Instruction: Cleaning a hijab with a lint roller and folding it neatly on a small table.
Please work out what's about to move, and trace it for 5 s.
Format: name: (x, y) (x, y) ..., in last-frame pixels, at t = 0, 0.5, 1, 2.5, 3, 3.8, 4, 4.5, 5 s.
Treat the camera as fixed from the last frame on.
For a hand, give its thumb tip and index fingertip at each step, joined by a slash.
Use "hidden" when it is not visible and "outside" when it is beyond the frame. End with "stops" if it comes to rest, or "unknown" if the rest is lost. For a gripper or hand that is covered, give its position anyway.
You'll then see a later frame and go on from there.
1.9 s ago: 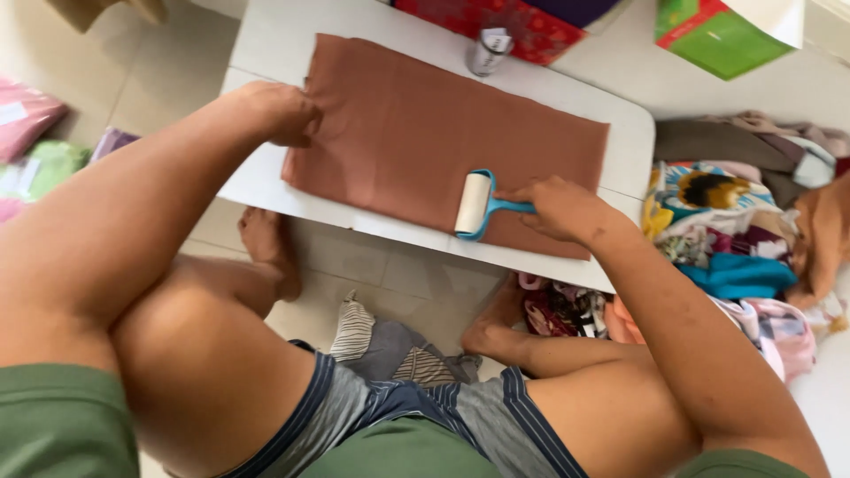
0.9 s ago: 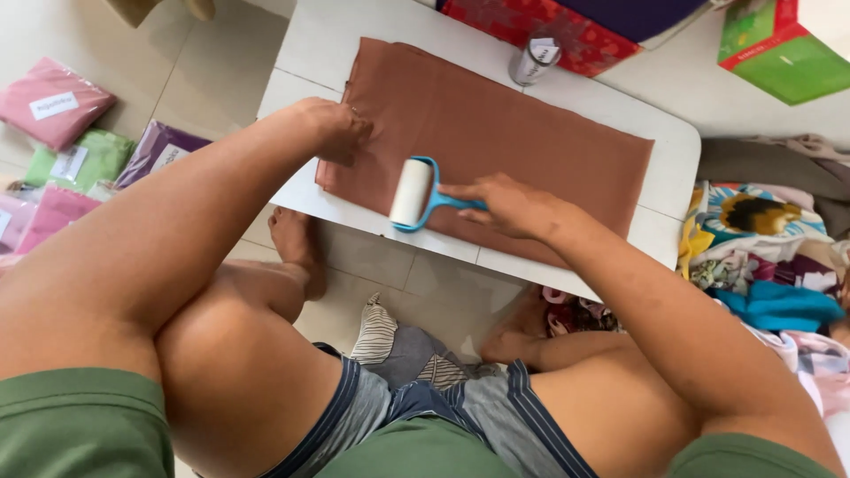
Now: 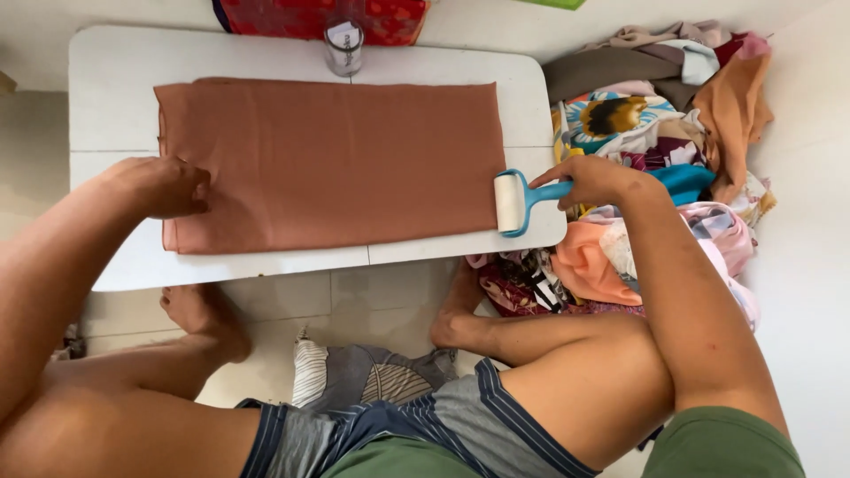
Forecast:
blue lint roller: (521, 200) (487, 178) (472, 107) (433, 106) (425, 244) (375, 86) (377, 134) (364, 232) (325, 109)
right hand: (568, 210)/(538, 189) (515, 174)/(520, 181) (492, 137)/(496, 118) (445, 137)/(456, 125) (438, 238)/(456, 239) (392, 112)/(406, 97) (390, 151)/(412, 139) (378, 234)/(410, 234) (339, 140)/(365, 129)

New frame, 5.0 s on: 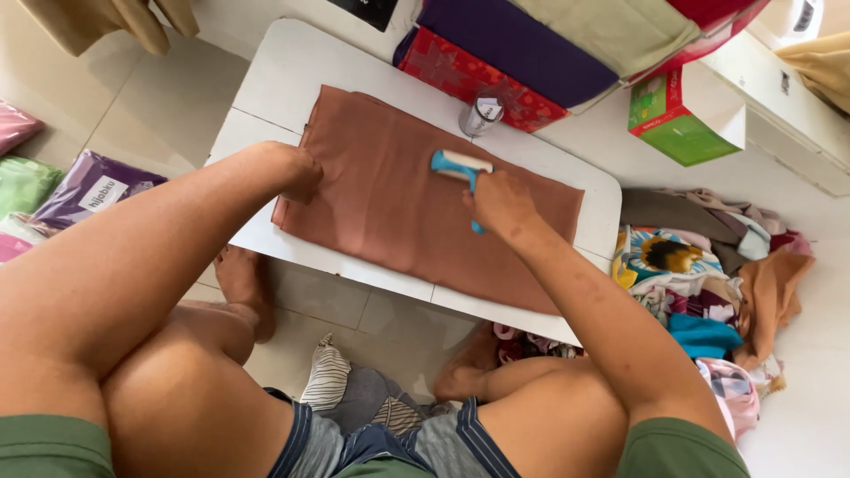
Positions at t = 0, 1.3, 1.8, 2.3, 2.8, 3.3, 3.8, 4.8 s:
blue lint roller: (464, 170) (439, 236) (303, 200) (470, 210) (343, 162) (460, 168) (374, 131) outside
left hand: (300, 205)/(295, 185) (302, 174)/(303, 161) (291, 158)/(296, 149) (286, 160)/(292, 155) (274, 169)/(275, 161) (280, 173)/(277, 164) (301, 196)/(299, 187) (315, 209)/(314, 196)
right hand: (465, 199)/(486, 198) (480, 252)/(465, 236) (357, 218)/(327, 192) (507, 224)/(495, 205) (382, 178)/(362, 155) (499, 176)/(483, 159) (413, 144)/(396, 124) (815, 168)/(846, 152)

